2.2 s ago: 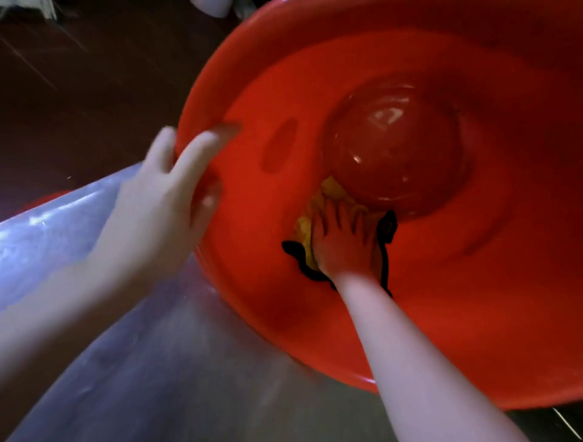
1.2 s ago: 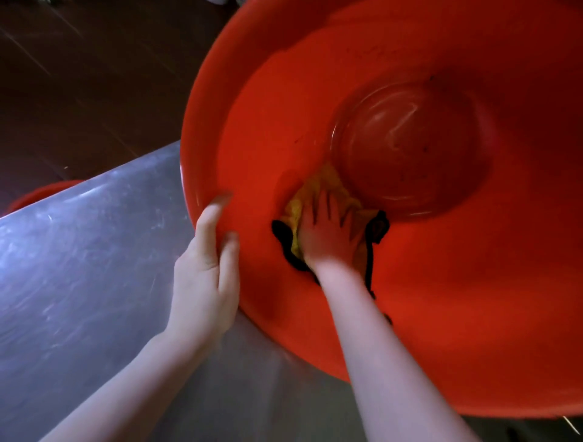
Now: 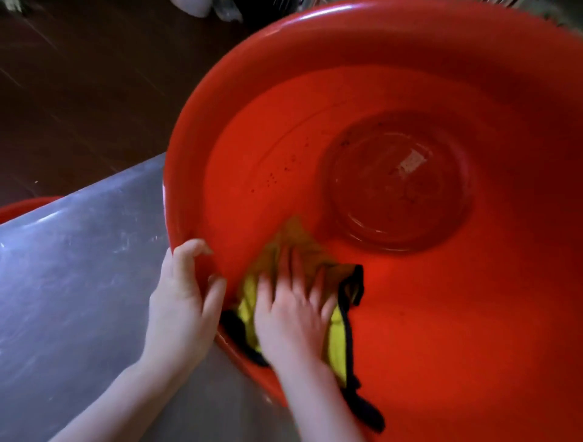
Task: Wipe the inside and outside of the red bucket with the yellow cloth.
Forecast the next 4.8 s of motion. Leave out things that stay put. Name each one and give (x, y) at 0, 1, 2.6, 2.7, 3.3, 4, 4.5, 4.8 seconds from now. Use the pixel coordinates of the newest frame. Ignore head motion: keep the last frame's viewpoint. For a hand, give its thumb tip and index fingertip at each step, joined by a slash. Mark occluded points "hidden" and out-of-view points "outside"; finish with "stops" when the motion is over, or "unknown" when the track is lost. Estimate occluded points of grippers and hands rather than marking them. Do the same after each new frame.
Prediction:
red plastic bucket: (405, 219) (400, 219) (390, 211) (390, 197) (383, 196) (377, 197) (380, 185) (407, 229)
yellow cloth with black trim: (296, 305) (320, 231) hidden (318, 233) (282, 295) (272, 280) (323, 237) (339, 277)
left hand: (215, 280)/(208, 250) (237, 271)/(230, 244) (250, 289)/(248, 255) (248, 290)/(245, 248) (212, 265)/(208, 215) (218, 254)/(219, 227) (200, 190)/(210, 150) (236, 260)/(237, 214)
right hand: (264, 276)/(289, 244) (302, 214)/(318, 201) unknown

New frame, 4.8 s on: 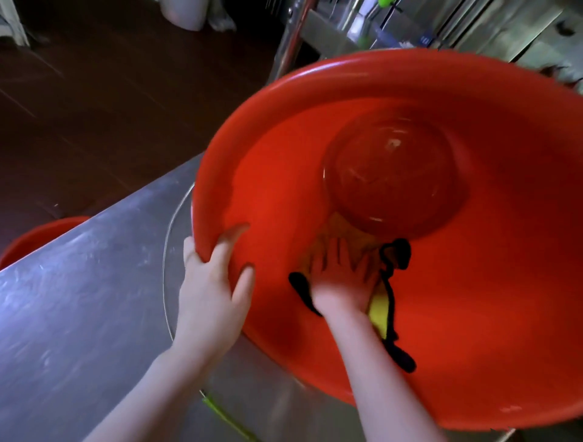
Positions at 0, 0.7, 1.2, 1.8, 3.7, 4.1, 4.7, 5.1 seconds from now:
red plastic bucket: (405, 223) (383, 197) (378, 178) (389, 192) (462, 199) (461, 186) (457, 134) (458, 110)
yellow cloth with black trim: (348, 273) (301, 269) (314, 225) (301, 276) (311, 254) (303, 218) (365, 169) (341, 171)
left hand: (248, 264)/(246, 222) (242, 270)/(233, 236) (238, 287)/(227, 245) (209, 261)/(221, 198) (270, 96)/(321, 27) (324, 63)/(379, 6) outside outside
right hand: (323, 253)/(340, 235) (271, 258)/(288, 229) (293, 219)/(301, 197) (267, 263)/(274, 230) (286, 213)/(293, 193) (290, 207)/(302, 166) (349, 160)/(365, 140) (301, 172)/(304, 148)

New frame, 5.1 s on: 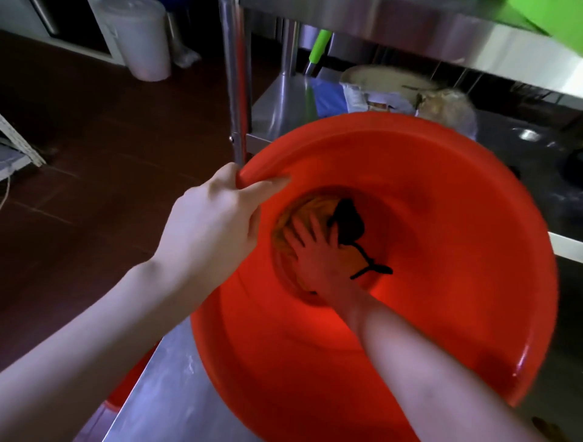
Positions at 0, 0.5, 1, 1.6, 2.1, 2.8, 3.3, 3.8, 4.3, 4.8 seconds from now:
red plastic bucket: (369, 278) (378, 282) (376, 281) (345, 277) (282, 270) (300, 282) (321, 284) (320, 274) (315, 268) (311, 263)
yellow cloth with black trim: (323, 242) (318, 253) (337, 236) (303, 247) (327, 243) (261, 285) (252, 280) (342, 274) (314, 223) (290, 253)
left hand: (252, 201)/(285, 170) (255, 214)/(289, 178) (256, 210)/(289, 175) (216, 220)/(242, 182) (173, 177)/(205, 157) (191, 196)/(226, 165) (196, 213)/(228, 180) (185, 230)/(208, 186) (181, 237)/(200, 195) (181, 230)/(197, 188)
right hand: (289, 256)/(285, 231) (294, 271)/(284, 243) (313, 243)/(314, 211) (277, 263)/(265, 241) (311, 263)/(315, 226) (263, 288)/(258, 276) (244, 270)/(237, 259) (323, 281)/(325, 275) (298, 240)/(288, 200) (264, 288)/(252, 264)

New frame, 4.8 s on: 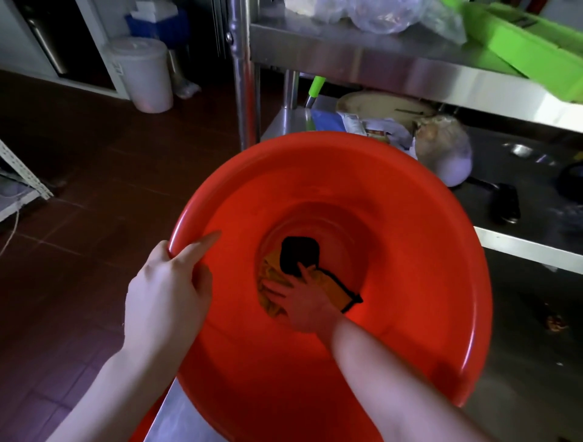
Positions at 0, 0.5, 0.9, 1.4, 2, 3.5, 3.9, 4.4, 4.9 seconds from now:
red plastic bucket: (328, 292) (343, 296) (338, 287) (314, 296) (286, 272) outside (271, 430) (288, 416) (307, 418)
yellow cloth with black trim: (301, 278) (335, 269) (310, 266) (313, 312) (461, 370) (261, 403) (321, 383) (262, 351) (316, 334)
left hand: (204, 266)/(218, 225) (215, 265)/(231, 227) (207, 262)/(224, 223) (200, 272)/(211, 233) (202, 300)/(203, 249) (163, 304)/(164, 353) (152, 290)/(153, 244) (181, 275)/(177, 222) (196, 306)/(184, 246)
right hand: (277, 314)/(264, 290) (318, 258)/(340, 233) (281, 278)/(278, 248) (311, 324)/(285, 286) (468, 352)/(443, 289) (193, 370)/(191, 300) (291, 337)/(300, 294) (202, 308)/(226, 262) (260, 290)/(279, 253)

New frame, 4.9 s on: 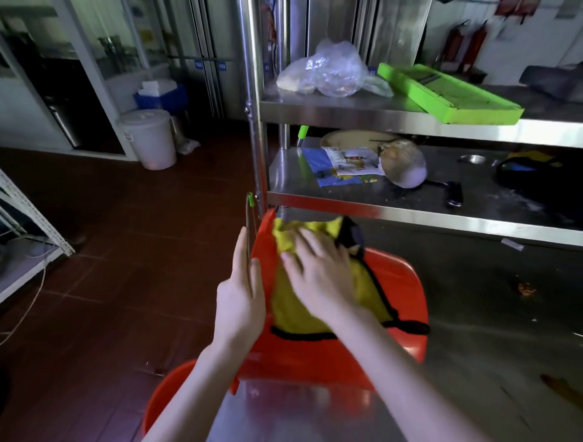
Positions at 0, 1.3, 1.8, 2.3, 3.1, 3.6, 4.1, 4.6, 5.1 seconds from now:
red plastic bucket: (326, 314) (329, 307) (333, 309) (337, 314) (329, 315) (341, 318) (344, 322) (344, 317) (338, 316)
yellow cloth with black trim: (326, 281) (350, 292) (313, 286) (335, 282) (309, 289) (359, 298) (323, 302) (367, 279) (401, 289)
left hand: (254, 258)/(244, 224) (259, 219)/(245, 195) (256, 239)/(240, 205) (267, 265)/(239, 225) (251, 311)/(228, 263) (280, 249)/(259, 211) (268, 280)/(261, 242) (272, 304)/(265, 263) (263, 341)/(251, 292)
right hand: (288, 252)/(295, 236) (316, 275)/(320, 247) (269, 263)/(268, 233) (291, 260)/(296, 236) (263, 262)/(273, 234) (324, 278)/(329, 246) (272, 282)/(276, 248) (322, 247)/(330, 232) (378, 247)/(383, 242)

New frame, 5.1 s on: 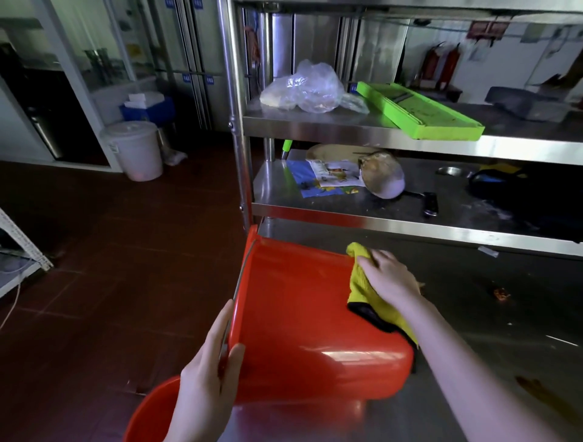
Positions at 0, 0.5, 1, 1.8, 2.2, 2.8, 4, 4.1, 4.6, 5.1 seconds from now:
red plastic bucket: (317, 324) (302, 332) (307, 337) (307, 314) (314, 311) (310, 309) (317, 319) (314, 315) (312, 314) (303, 322)
yellow cloth with black trim: (381, 296) (291, 311) (360, 301) (324, 282) (306, 308) (290, 297) (374, 292) (357, 285) (369, 288) (278, 301)
left hand: (243, 351)/(232, 302) (243, 246)/(221, 220) (240, 278)/(226, 243) (235, 301)/(232, 267) (248, 228)/(244, 224) (236, 275)/(233, 254) (242, 281)/(239, 257) (243, 288)/(237, 261) (231, 312)/(230, 277) (236, 252)/(221, 233)
right hand: (358, 256)/(363, 251) (242, 296)/(254, 255) (330, 255)/(335, 251) (287, 258)/(297, 238) (268, 308)/(274, 266) (244, 285)/(251, 250) (353, 254)/(359, 243) (330, 249)/(336, 236) (348, 250)/(354, 243) (235, 285)/(246, 249)

